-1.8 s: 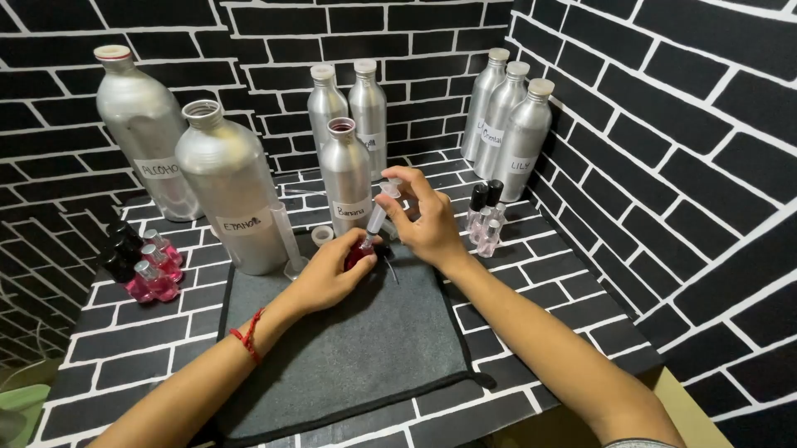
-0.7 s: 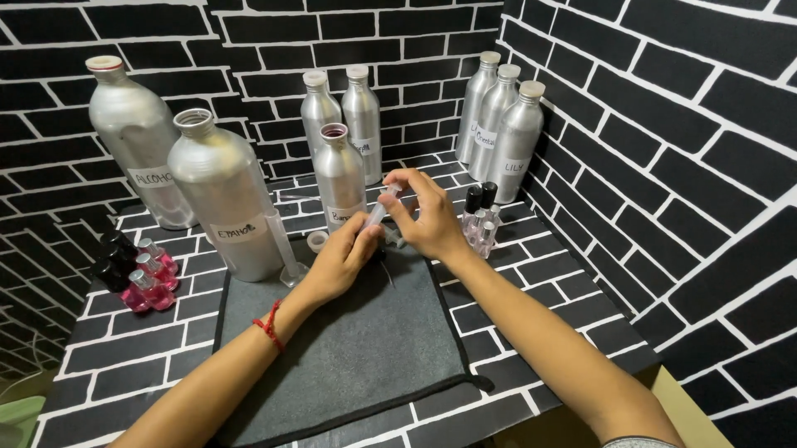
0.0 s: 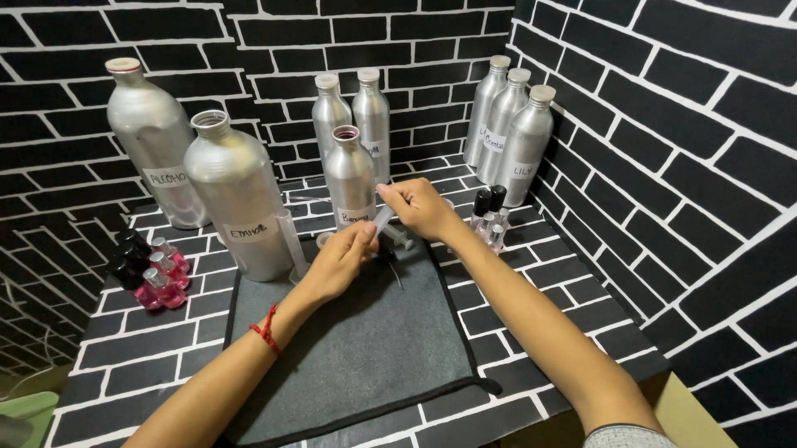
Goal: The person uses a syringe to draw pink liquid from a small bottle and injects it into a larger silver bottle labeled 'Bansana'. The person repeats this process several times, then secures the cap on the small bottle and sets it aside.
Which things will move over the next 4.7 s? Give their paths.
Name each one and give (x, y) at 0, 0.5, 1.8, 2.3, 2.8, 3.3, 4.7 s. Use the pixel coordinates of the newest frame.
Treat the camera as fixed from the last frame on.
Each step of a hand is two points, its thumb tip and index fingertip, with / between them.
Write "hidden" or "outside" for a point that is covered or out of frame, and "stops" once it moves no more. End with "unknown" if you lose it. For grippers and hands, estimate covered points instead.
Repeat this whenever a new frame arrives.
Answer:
right hand: (378, 188)/(405, 213) (379, 183)/(405, 209) (391, 170)/(427, 185) (394, 163)/(428, 179) (398, 159)/(433, 178) stops

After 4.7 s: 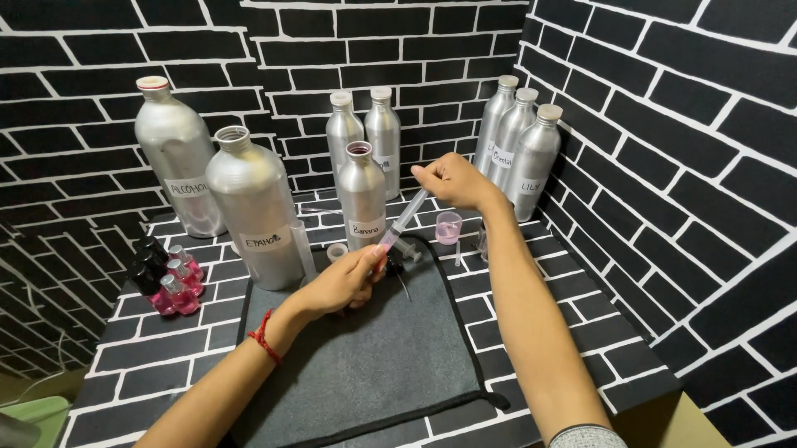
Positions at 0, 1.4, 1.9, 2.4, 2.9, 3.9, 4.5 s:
small glass bottle of pink liquid: hidden hidden (345, 309) (345, 308) (345, 307) (361, 259) hidden
left hand: (379, 245)/(380, 273) (381, 248)/(379, 275) (380, 247)/(382, 273) (381, 246)/(384, 271) (382, 247)/(384, 273) (387, 246)/(381, 251) (389, 259)/(394, 240)
right hand: (411, 173)/(444, 194) (409, 171)/(442, 196) (410, 172)/(443, 195) (412, 173)/(444, 195) (411, 172)/(443, 196) (409, 168)/(424, 193) (411, 196)/(436, 161)

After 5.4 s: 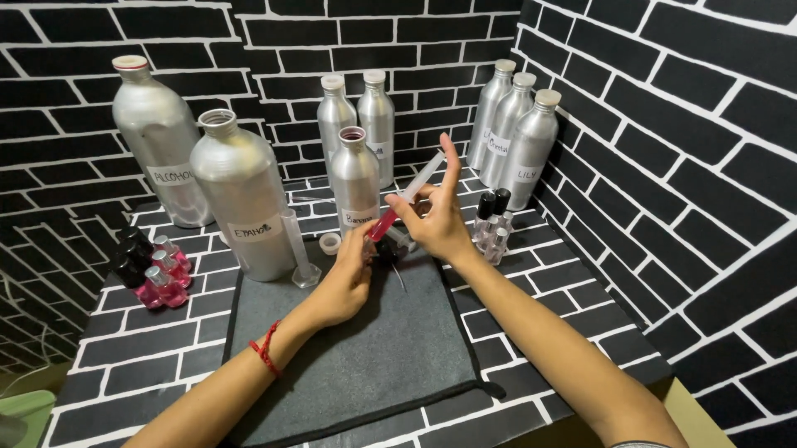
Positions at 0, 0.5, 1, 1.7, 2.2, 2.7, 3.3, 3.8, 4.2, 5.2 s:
clear plastic syringe: (401, 204) (400, 200) (401, 201) (400, 199) (406, 193) (410, 189) (410, 190) (406, 193) stops
small glass bottle of pink liquid: hidden (355, 262) (364, 259) (368, 257) stops
left hand: (368, 273)/(384, 219) (377, 268)/(373, 240) (383, 269)/(377, 237) (385, 267)/(376, 236) (381, 277)/(373, 240) (383, 278)/(374, 243) (381, 276)/(371, 240) (384, 277)/(372, 243) (384, 271)/(374, 247) (383, 270)/(373, 248)
right hand: (386, 199)/(442, 138) (392, 203)/(443, 138) (392, 205)/(440, 133) (396, 201)/(434, 138) (403, 190)/(441, 129) (412, 185)/(445, 132) (414, 183)/(443, 135) (411, 184)/(437, 139) (412, 185)/(435, 142) (409, 187)/(428, 149)

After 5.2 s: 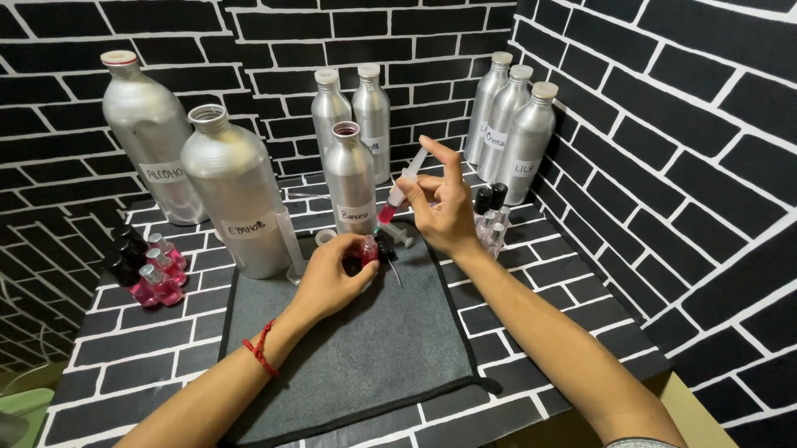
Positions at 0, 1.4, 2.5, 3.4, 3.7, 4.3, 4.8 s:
clear plastic syringe: (400, 190) (403, 191) (399, 196) (398, 196) (398, 196) (393, 202) (391, 205)
right hand: (404, 182)/(422, 143) (410, 177)/(418, 147) (407, 182)/(414, 156) (407, 182)/(410, 162) (406, 184)/(408, 165) (393, 184)/(400, 163) (394, 184)/(389, 161)

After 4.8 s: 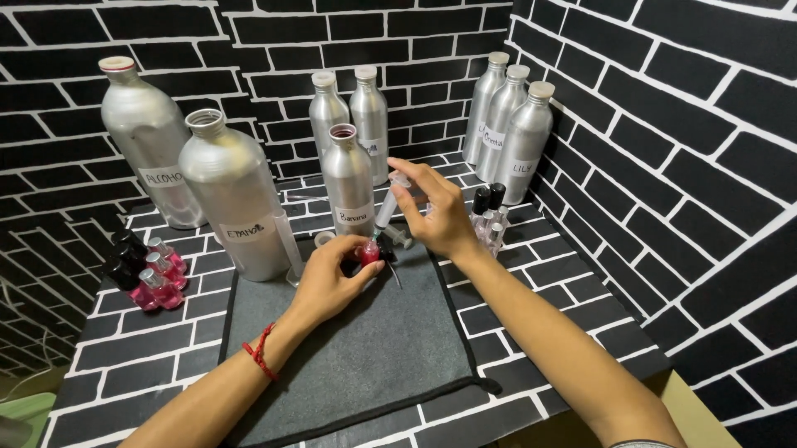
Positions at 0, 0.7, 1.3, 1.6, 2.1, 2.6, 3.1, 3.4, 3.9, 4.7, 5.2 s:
clear plastic syringe: (389, 207) (383, 213) (376, 218) (371, 225) (371, 224) (372, 229) (376, 229) (378, 226) stops
left hand: (382, 267)/(373, 245) (379, 265)/(374, 243) (370, 260)/(374, 244) (374, 254)/(378, 240) (370, 242)/(378, 238) (377, 247)/(374, 248) stops
right hand: (391, 186)/(386, 162) (388, 198)/(380, 178) (381, 198)/(372, 190) (376, 204)/(360, 194) (379, 205)/(365, 200) (378, 205)/(366, 177) (382, 205)/(365, 183) (389, 207)/(376, 185) (386, 205)/(370, 197) (391, 204)/(376, 202) (394, 201)/(377, 194)

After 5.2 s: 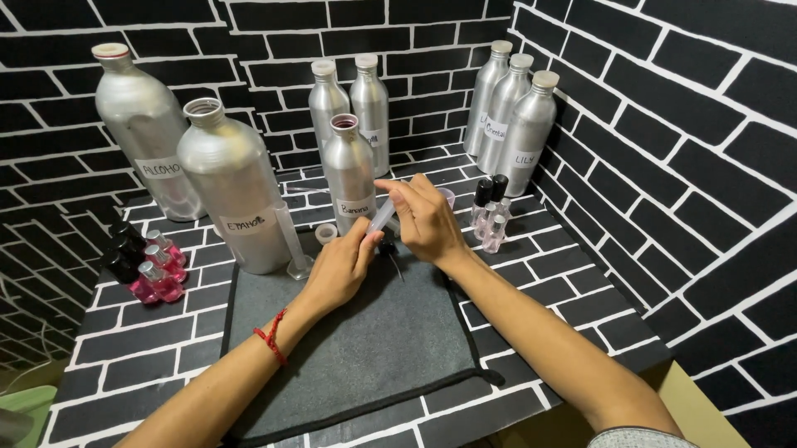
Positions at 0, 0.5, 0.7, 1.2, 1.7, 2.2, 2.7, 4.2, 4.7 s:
right hand: (397, 193)/(379, 185) (398, 189)/(382, 176) (401, 188)/(384, 171) (398, 184)/(386, 161) (405, 175)/(392, 153) (412, 167)/(399, 144) (409, 174)/(397, 150) (416, 167)/(404, 143) (418, 165)/(406, 143)

